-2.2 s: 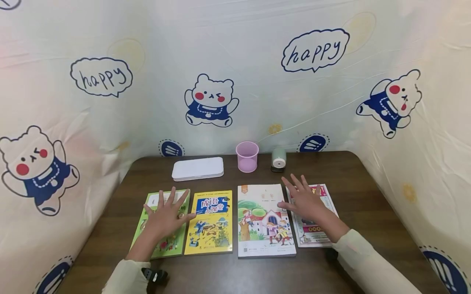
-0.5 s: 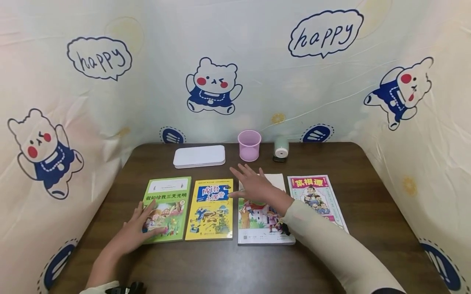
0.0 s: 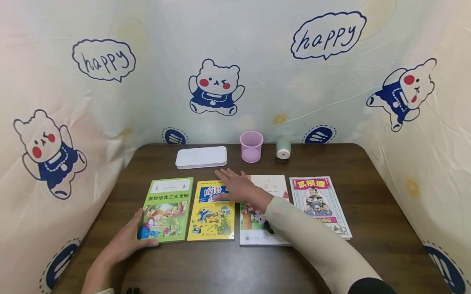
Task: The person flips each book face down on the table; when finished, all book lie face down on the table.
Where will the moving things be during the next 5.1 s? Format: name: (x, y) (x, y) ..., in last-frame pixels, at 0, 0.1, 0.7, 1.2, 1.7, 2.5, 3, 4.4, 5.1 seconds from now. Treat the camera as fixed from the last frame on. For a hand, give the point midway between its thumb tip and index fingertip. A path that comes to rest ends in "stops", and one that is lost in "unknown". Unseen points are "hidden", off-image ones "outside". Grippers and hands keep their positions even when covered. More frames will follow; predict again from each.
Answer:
left hand: (141, 224) (141, 225) (141, 228) (140, 228) (139, 225) (135, 219) (136, 214) (149, 214) (149, 217)
right hand: (207, 185) (204, 185) (185, 185) (181, 187) (183, 188) (184, 188) (184, 188) (160, 161) (157, 163)

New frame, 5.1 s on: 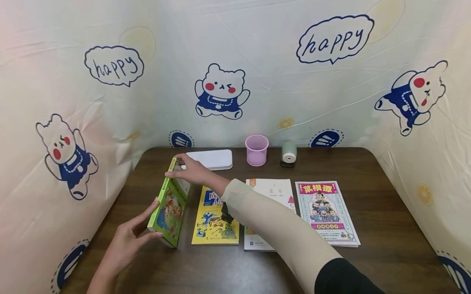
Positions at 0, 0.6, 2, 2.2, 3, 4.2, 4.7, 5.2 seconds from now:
left hand: (154, 218) (152, 220) (172, 225) (172, 227) (169, 232) unknown
right hand: (163, 165) (163, 165) (185, 176) (187, 179) (185, 186) (187, 185) (193, 187) (202, 188)

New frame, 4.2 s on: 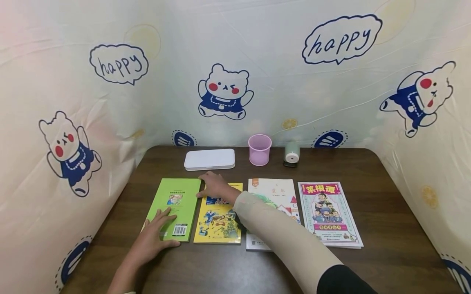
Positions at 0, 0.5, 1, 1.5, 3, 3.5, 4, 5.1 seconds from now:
right hand: (190, 185) (196, 187) (205, 188) (218, 188) (232, 191) unknown

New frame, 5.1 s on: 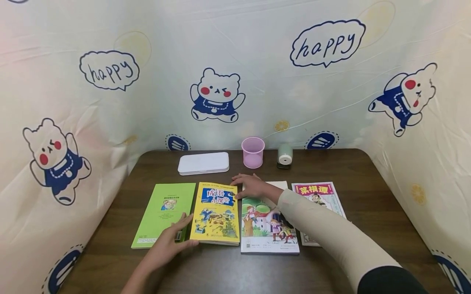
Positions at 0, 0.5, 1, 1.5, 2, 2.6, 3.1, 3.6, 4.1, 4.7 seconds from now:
yellow book: (216, 212) (216, 210) (216, 210) (216, 209) (214, 207) (211, 207) (208, 207) (205, 207) stops

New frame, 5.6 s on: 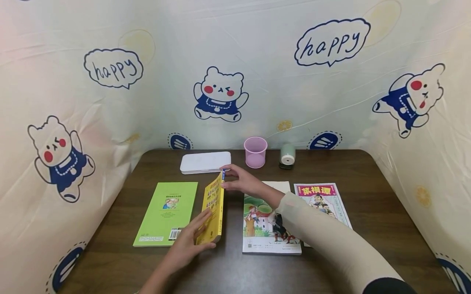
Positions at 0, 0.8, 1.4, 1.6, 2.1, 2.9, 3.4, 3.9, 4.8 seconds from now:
right hand: (213, 177) (222, 184) (227, 189) (227, 191) (226, 191) (226, 192) (229, 190) (238, 188) (260, 188)

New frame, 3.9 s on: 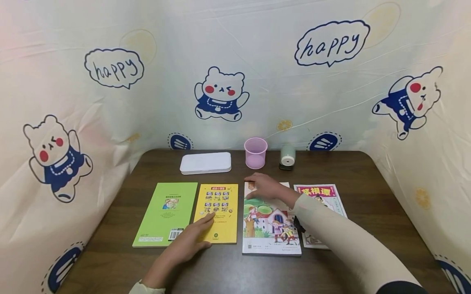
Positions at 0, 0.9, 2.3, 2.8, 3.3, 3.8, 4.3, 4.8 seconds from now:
right hand: (238, 189) (261, 189) (278, 186) stops

